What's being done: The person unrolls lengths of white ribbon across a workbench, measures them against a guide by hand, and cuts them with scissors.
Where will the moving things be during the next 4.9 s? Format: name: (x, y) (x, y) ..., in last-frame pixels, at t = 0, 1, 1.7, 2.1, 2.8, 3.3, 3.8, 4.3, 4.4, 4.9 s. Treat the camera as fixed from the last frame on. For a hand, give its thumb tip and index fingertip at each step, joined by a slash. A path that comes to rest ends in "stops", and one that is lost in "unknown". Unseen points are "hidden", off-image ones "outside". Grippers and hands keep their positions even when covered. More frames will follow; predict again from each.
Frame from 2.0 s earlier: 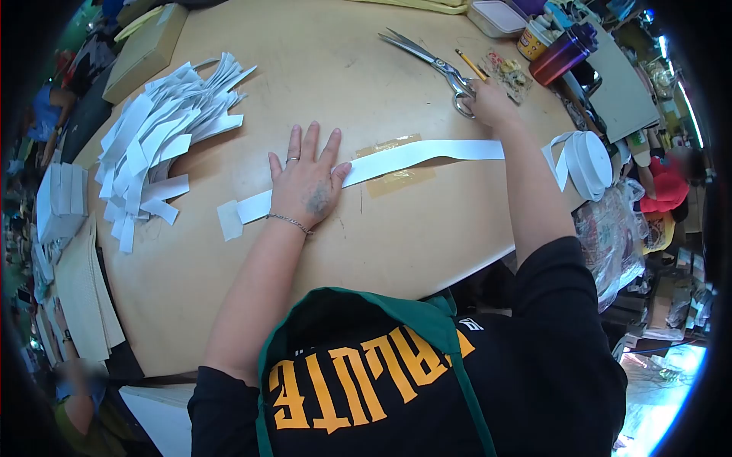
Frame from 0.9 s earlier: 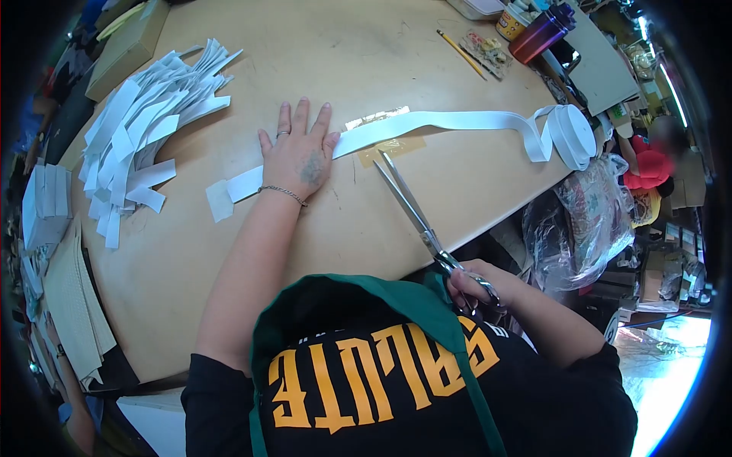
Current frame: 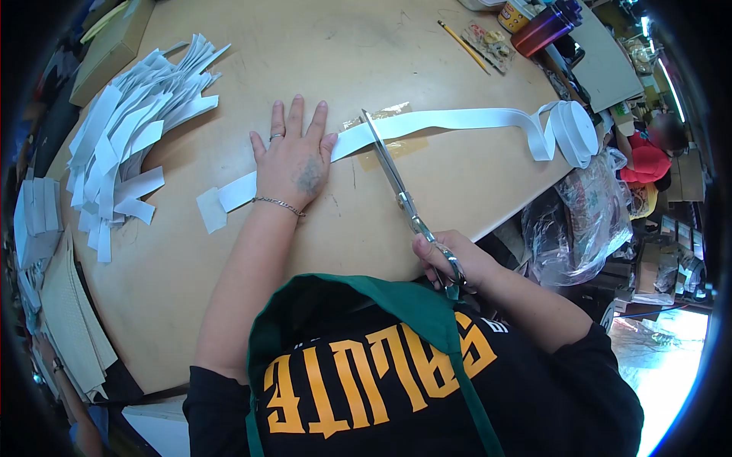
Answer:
large silver scissors: (406, 202) (405, 202) (420, 204) (408, 196) (440, 37) (434, 43) stops
long white ribbon with roll: (430, 119) (430, 119) (430, 119) (430, 119) (430, 119) (430, 119) (430, 119) (469, 116) (472, 117) (479, 119)
short white ribbon strip: hidden hidden hidden hidden (341, 145) (341, 145) (341, 145) (341, 145) (341, 145) (260, 174)
right hand: (410, 237)/(432, 273) (402, 240)/(426, 272) (447, 231)/(442, 267) (424, 225)/(433, 260) (451, 65)/(469, 65) (384, 173)/(379, 154) (368, 183)/(371, 144) (356, 144)/(353, 124) (358, 146)/(355, 126) (353, 145)/(350, 133)

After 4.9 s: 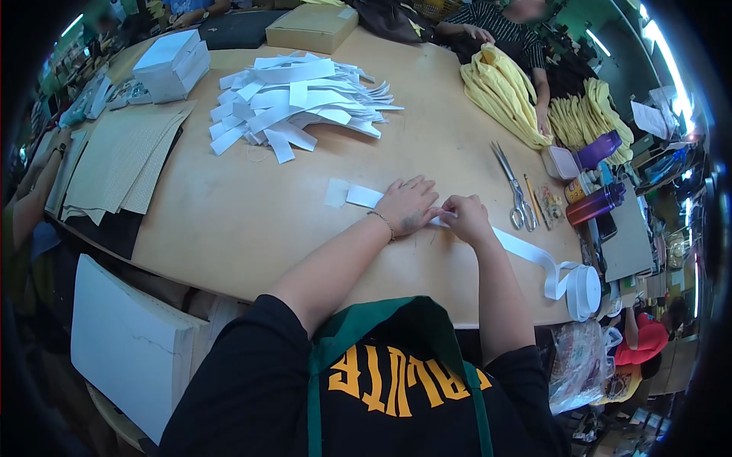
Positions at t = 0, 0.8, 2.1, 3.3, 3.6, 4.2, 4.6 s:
long white ribbon with roll: (520, 248) (524, 251) (458, 251) (461, 270) (475, 261) stops
short white ribbon strip: (375, 200) (313, 80) hidden hidden hidden hidden hidden
left hand: (435, 210)/(433, 194) (338, 43)/(338, 22) (213, 179)/(212, 184) (376, 238)/(367, 239) (387, 237)/(379, 236) (371, 212)/(372, 211) (374, 212)/(375, 210)
right hand: (443, 220)/(446, 212) (471, 229)/(476, 215) (575, 314)/(584, 294) (578, 287)/(581, 283) (419, 245)/(420, 216) (386, 209)/(385, 207) (387, 206)/(387, 205)

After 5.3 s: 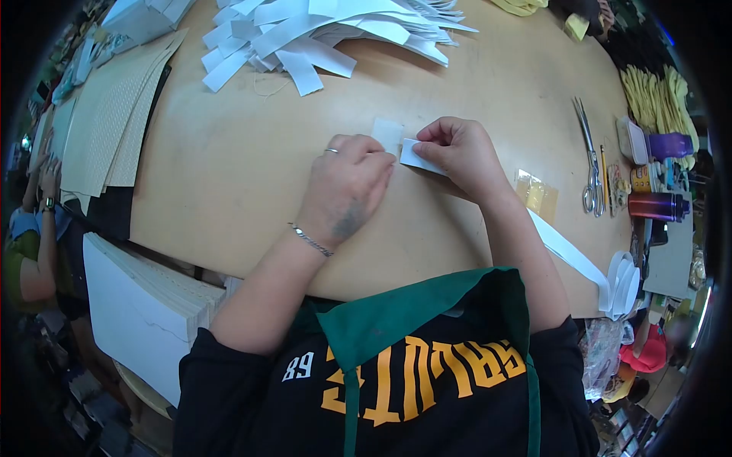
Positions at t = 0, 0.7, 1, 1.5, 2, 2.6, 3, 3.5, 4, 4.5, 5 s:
long white ribbon with roll: (547, 234) (531, 215) (530, 215) (536, 218) (525, 214) (517, 210) (520, 217) (512, 209) (540, 197) (538, 200) (550, 205)
left hand: (383, 166)/(387, 157) (393, 173)/(398, 163) (393, 173)/(401, 158) (393, 177)/(406, 157) (390, 188)/(399, 169) (389, 196)/(399, 169) (389, 195)/(398, 168) (393, 190)/(399, 162) (403, 185)/(419, 152) (405, 183)/(421, 156) (507, 235)/(529, 192)
right hand: (419, 146)/(423, 144) (420, 143)/(420, 140) (419, 144)/(420, 141) (420, 144)/(419, 142) (419, 144)/(419, 140) (421, 143)/(423, 139) (423, 142)/(424, 139) (418, 140)/(421, 138) (534, 202)/(536, 190) (535, 203)/(543, 197) (535, 202)/(543, 194)

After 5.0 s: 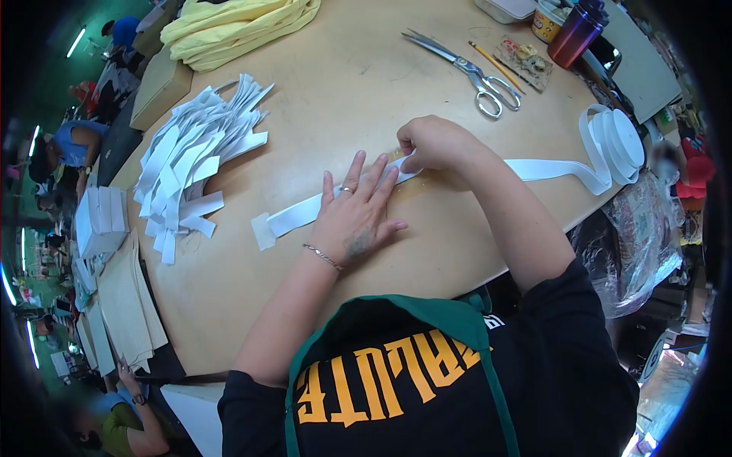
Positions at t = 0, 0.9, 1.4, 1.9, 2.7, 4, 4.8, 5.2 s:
large silver scissors: (467, 67) (488, 217) (439, 263) (424, 240) (433, 240) (477, 76) stops
long white ribbon with roll: (406, 169) (416, 156) (416, 156) (416, 156) (416, 156) (507, 178) (540, 188) (524, 185)
short white ribbon strip: hidden hidden hidden hidden hidden (308, 214) (210, 192) (165, 143)
right hand: (409, 171)/(415, 156) (485, 273)/(492, 275) (440, 301)/(454, 317) (417, 275)/(438, 298) (431, 283)/(449, 300) (391, 187)/(385, 166) (419, 195)/(421, 143) (412, 192)/(413, 167)

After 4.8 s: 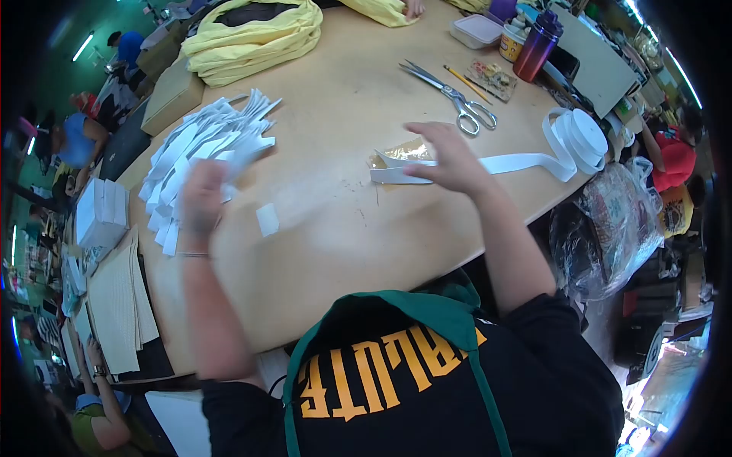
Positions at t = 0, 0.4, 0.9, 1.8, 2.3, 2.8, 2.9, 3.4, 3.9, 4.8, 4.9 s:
long white ribbon with roll: (503, 163) (490, 161) (475, 163) (408, 174) (433, 179) (394, 195) (362, 199) (348, 209) (349, 207) (354, 182) (344, 188)
short white ribbon strip: (231, 167) (183, 139) hidden hidden hidden hidden hidden hidden hidden hidden hidden
left hand: (221, 167)/(223, 170) (182, 137)/(170, 125) (385, 187)/(380, 183) (195, 234)/(206, 240) (212, 254)/(221, 261) (223, 241)/(235, 248) (223, 241)/(235, 249) (251, 224)/(266, 227) (253, 224)/(260, 222) (278, 226)/(286, 230) (274, 225)/(284, 229)
right hand: (405, 178)/(404, 138) (399, 181)/(399, 162) (385, 186)/(391, 187) (474, 171)/(492, 161) (534, 164)/(545, 149) (539, 148)/(548, 135) (487, 141)/(490, 116) (283, 228)/(290, 226) (296, 228)/(300, 224) (305, 234)/(293, 206) (295, 241)/(285, 216)

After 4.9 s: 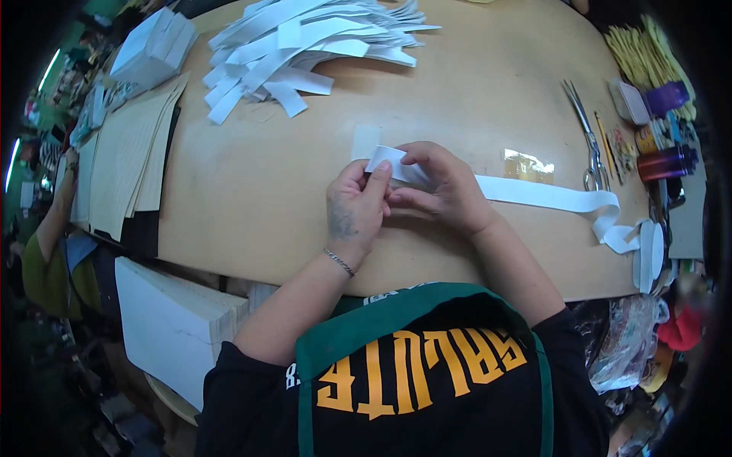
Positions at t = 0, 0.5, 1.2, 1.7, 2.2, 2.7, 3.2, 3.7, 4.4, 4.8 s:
long white ribbon with roll: (517, 192) (520, 189) (516, 182) (511, 182) (516, 181) (534, 185) (523, 168) (517, 166) (523, 166) (554, 173)
left hand: (385, 162)/(391, 172) (386, 161)/(386, 166) (370, 172)/(377, 155) (373, 170)/(377, 154) (375, 165)/(377, 156) (376, 168)/(384, 148) (378, 165)/(391, 148) (456, 162)/(459, 139) (499, 180)/(503, 147) (498, 177)/(504, 142)
right hand: (399, 194)/(405, 160) (412, 164)/(409, 150) (403, 158)/(402, 148) (401, 156)/(401, 148) (403, 155)/(403, 148) (421, 159)/(415, 137) (538, 173)/(536, 168) (533, 174)/(531, 168) (535, 176)/(533, 169) (593, 178)/(599, 177)

